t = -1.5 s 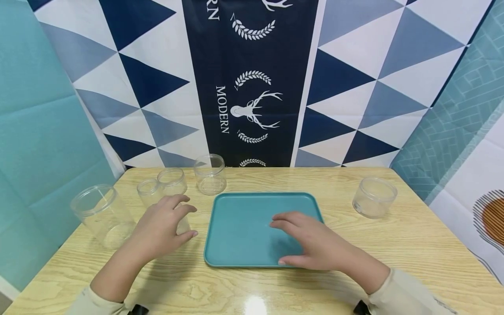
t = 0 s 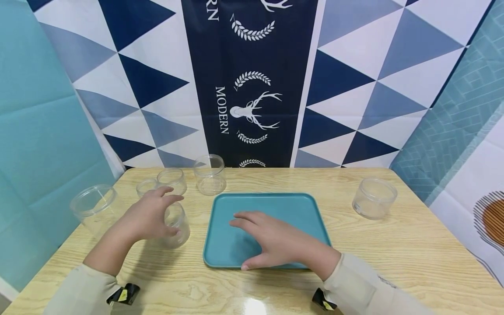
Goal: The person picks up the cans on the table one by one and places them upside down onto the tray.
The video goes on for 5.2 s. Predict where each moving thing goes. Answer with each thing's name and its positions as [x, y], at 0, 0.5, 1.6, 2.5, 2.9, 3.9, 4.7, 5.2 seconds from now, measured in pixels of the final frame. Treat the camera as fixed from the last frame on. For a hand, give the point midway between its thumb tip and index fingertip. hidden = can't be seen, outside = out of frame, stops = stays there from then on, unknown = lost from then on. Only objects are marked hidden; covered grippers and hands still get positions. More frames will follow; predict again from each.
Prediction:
medium wide clear plastic jar: [172, 224] [172, 225] [177, 222] [199, 209] [213, 212] [251, 224] [267, 230] [288, 225]
left hand: [189, 215] [192, 218] [190, 216] [209, 208] [225, 214] [261, 231] [266, 235] [259, 236]
right hand: [243, 244] [236, 242] [237, 234] [250, 216] [255, 212] [276, 209] [291, 213] [311, 209]

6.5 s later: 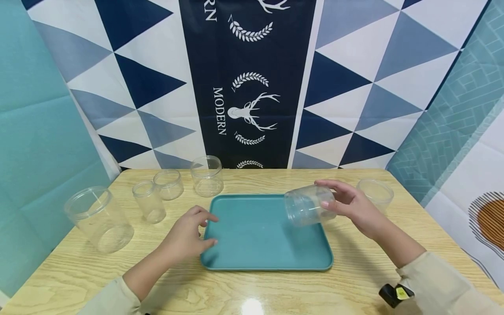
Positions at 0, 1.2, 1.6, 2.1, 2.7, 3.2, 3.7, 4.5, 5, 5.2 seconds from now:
medium wide clear plastic jar: [310, 206] [307, 205] [304, 205] [302, 203] stops
left hand: [225, 232] [216, 236] [215, 235] [215, 236] [216, 236] [216, 234] [224, 229] [222, 224] [207, 214] [201, 211]
right hand: [328, 192] [311, 202] [308, 205] [304, 204] [299, 202] [299, 202] [301, 203] [284, 209] [272, 211] [265, 212]

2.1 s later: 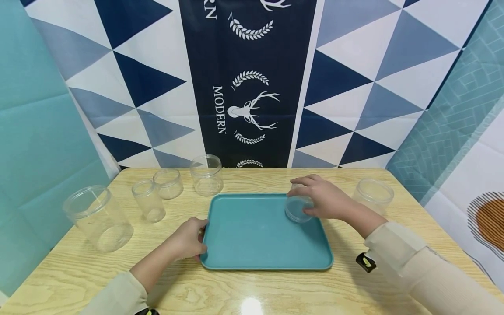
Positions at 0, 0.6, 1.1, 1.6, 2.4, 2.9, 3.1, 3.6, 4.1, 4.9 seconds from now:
left hand: [215, 235] [216, 235] [216, 233] [224, 229] [222, 223] [207, 213] [201, 211] [185, 203] [170, 195] [163, 189]
right hand: [304, 204] [299, 202] [299, 202] [301, 202] [284, 209] [272, 211] [265, 212] [255, 218] [246, 220] [234, 222]

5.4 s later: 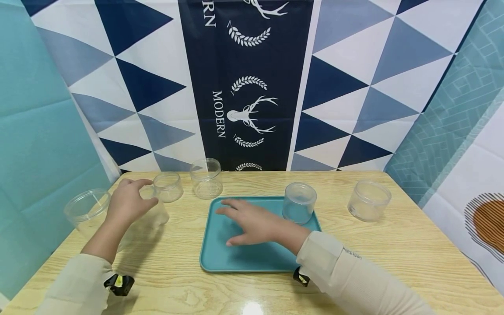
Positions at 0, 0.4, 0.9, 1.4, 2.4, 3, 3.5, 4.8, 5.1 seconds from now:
slim tall clear plastic jar: [154, 204] [161, 204] [176, 199] [190, 200] [225, 198] [241, 202] [257, 201] [278, 179] [277, 180]
left hand: [162, 191] [169, 191] [183, 187] [197, 190] [225, 193] [235, 199] [230, 208] [217, 233] [213, 236]
right hand: [229, 227] [229, 218] [238, 207] [244, 197] [250, 194] [264, 195] [281, 191] [294, 168] [289, 170]

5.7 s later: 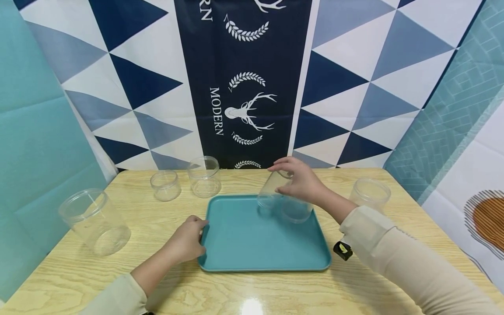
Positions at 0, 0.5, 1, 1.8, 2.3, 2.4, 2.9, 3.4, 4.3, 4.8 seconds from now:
slim tall clear plastic jar: [274, 186] [270, 192] stops
left hand: [212, 236] [212, 237] [212, 236] [215, 237] [217, 226] [217, 223] [206, 214] [190, 208] [143, 198] [121, 198]
right hand: [281, 180] [272, 187] [270, 191] [264, 193] [258, 207] [257, 210] [253, 216] [247, 217] [227, 228] [217, 234]

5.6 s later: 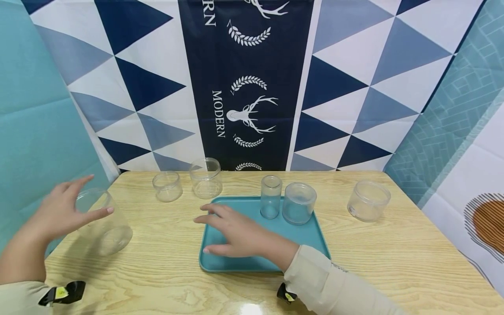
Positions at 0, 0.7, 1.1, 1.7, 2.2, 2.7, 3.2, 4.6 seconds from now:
large tall clear plastic jar: [100, 222] [106, 220] [125, 214] [159, 212] [179, 214] [198, 218] [220, 221] [254, 220]
left hand: [110, 191] [120, 198] [133, 195] [165, 195] [189, 204] [205, 213] [223, 222] [227, 225]
right hand: [207, 235] [207, 235] [211, 230] [219, 220] [227, 217] [238, 216] [253, 206] [291, 203]

